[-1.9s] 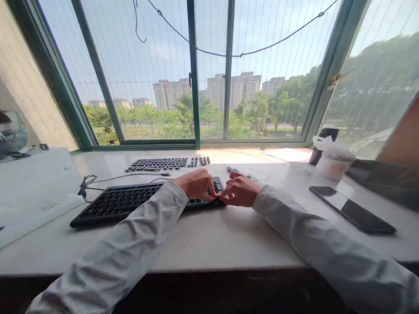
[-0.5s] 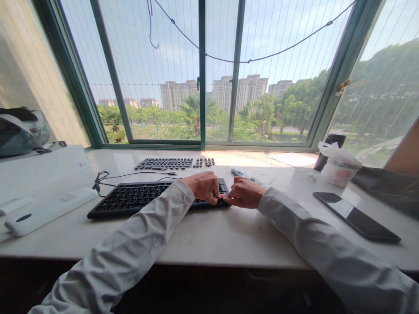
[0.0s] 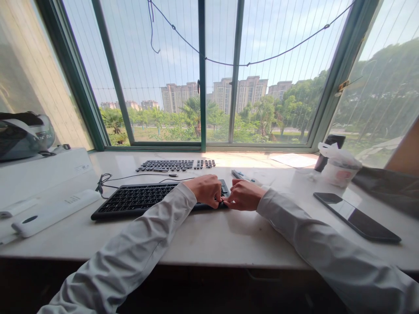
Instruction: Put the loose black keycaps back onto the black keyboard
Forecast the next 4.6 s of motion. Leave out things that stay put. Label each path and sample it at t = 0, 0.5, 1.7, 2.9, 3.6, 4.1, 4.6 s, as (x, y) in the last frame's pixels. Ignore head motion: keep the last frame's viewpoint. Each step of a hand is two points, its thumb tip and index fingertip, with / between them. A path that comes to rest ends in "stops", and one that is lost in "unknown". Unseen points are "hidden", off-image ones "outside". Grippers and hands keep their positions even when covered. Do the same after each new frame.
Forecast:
black keycap: hidden hidden (214, 164) (223, 179) (222, 192) stops
left hand: (217, 203)/(218, 205) (210, 183)/(212, 182) unknown
right hand: (225, 203)/(232, 207) (225, 201)/(229, 205) (214, 166)/(216, 164) (225, 181)/(226, 181) (223, 195)/(224, 194) stops

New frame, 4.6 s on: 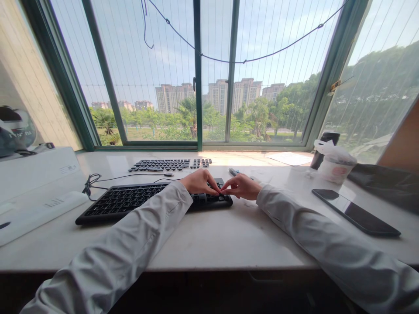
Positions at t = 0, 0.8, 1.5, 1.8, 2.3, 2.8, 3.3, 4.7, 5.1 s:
left hand: (219, 196)/(221, 193) (216, 195)/(220, 192) (215, 196)/(218, 194) (217, 198)/(217, 196) (210, 187)/(213, 187) (204, 178)/(203, 178) (195, 175)/(193, 174) (195, 171)/(195, 170) (197, 169)/(195, 170)
right hand: (222, 193)/(222, 192) (222, 194)/(224, 194) (224, 195)/(227, 199) (223, 196)/(228, 200) (221, 194)/(220, 195) (224, 185)/(224, 187) (229, 174)/(233, 178) (213, 157)/(216, 159) (218, 164)/(219, 163)

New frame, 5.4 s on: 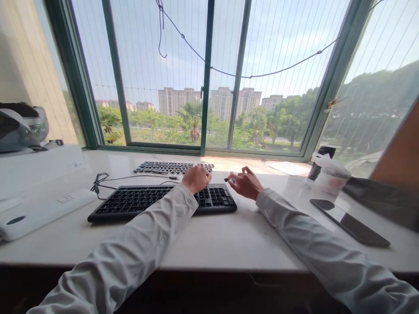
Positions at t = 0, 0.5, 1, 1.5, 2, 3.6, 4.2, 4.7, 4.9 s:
black keycap: (226, 180) (224, 191) (223, 192) (223, 194) (222, 195) (224, 198) (226, 199) hidden hidden
left hand: (211, 174)/(206, 178) (224, 190)/(223, 190) (222, 194)/(223, 193) (222, 197)/(223, 196) (221, 197)/(223, 197) (225, 196)/(217, 200) (217, 181)/(207, 186) stops
right hand: (228, 180)/(228, 179) (225, 193)/(225, 191) (225, 193)/(224, 192) stops

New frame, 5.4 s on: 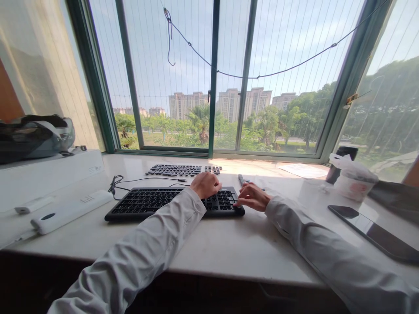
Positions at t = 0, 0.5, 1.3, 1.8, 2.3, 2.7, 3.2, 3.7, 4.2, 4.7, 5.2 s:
black keycap: hidden hidden hidden (221, 170) (223, 173) (225, 178) (231, 193) stops
right hand: (233, 200)/(240, 207) (236, 185)/(237, 194) (222, 169)/(223, 168) (222, 168)/(224, 170) unknown

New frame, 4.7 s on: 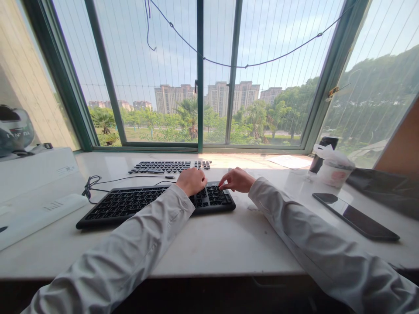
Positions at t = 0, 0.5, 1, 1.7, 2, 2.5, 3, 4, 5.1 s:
left hand: (207, 179)/(201, 181) (208, 179)/(202, 182) (217, 191)/(217, 190) (221, 190)/(214, 195) (221, 192)/(213, 196) (219, 190)/(215, 193) (215, 184)/(210, 188) (220, 190)/(214, 194) (212, 182)/(208, 185)
right hand: (219, 190)/(220, 188) (219, 190)/(220, 189) (224, 192)/(225, 197) (223, 192)/(226, 195) (223, 193)/(227, 195) (220, 188)/(220, 187) (221, 189)/(220, 188) (222, 192)/(226, 196) (222, 189)/(220, 190)

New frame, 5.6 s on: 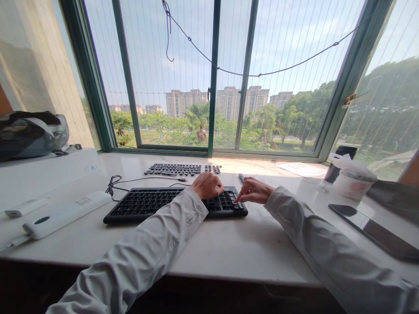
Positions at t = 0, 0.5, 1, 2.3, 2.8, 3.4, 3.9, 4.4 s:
black keycap: hidden hidden hidden (222, 167) (226, 163) (232, 165) (228, 187) (229, 190)
left hand: (222, 187)/(221, 189) (224, 187)/(222, 188) (219, 185)/(216, 185) (217, 187)/(215, 186) (217, 187)/(215, 186) (215, 184)/(211, 185) stops
right hand: (236, 203)/(237, 203) (233, 198)/(236, 200) (237, 183)/(236, 183) (222, 168)/(222, 166) (225, 163)/(227, 162) (230, 166)/(233, 168) (229, 187)/(228, 187) (230, 191)/(229, 189)

